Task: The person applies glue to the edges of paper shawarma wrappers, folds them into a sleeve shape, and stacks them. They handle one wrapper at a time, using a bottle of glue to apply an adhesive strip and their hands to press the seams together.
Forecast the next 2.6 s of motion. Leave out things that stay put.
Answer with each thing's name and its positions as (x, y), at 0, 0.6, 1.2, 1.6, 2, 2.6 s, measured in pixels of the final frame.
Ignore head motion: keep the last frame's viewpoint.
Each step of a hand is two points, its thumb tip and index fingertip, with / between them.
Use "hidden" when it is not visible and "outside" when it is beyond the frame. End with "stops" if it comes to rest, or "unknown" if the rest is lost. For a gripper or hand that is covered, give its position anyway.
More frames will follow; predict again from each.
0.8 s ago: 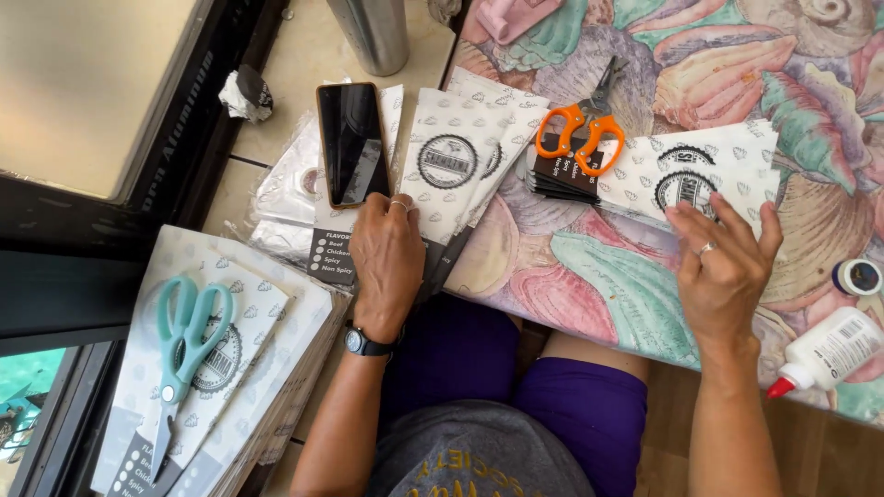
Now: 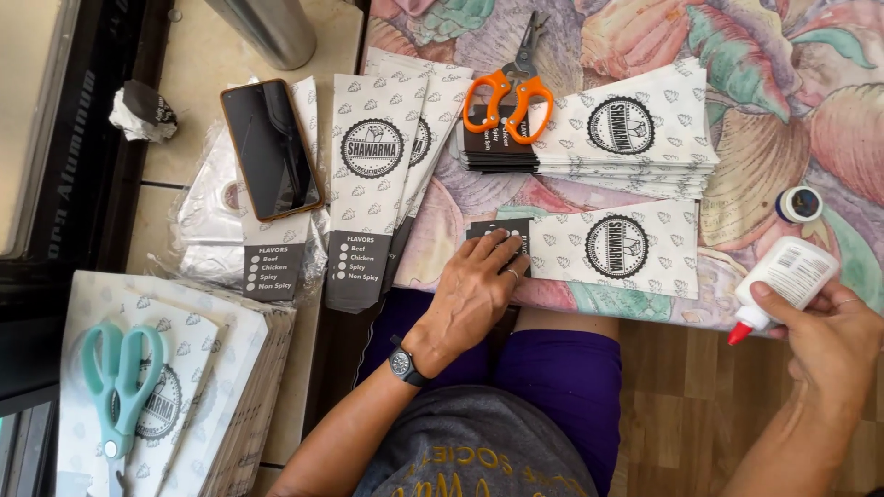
white glue bottle with red tip: (787, 279) (752, 312) (787, 316) (618, 294) (533, 281) (787, 272)
printed paper shawarma wrapper: (587, 247) (598, 246) (600, 247) (600, 248) (606, 246) (588, 250)
left hand: (510, 268)/(523, 258) (517, 246)/(513, 246) (515, 242)/(508, 244) (512, 235)/(508, 239) (513, 236)/(512, 237) (530, 302)/(541, 271)
right hand: (760, 288)/(809, 281) (731, 317)/(784, 316) (772, 318)/(825, 330) (615, 300)/(653, 290) (529, 288)/(563, 269) (729, 287)/(733, 256)

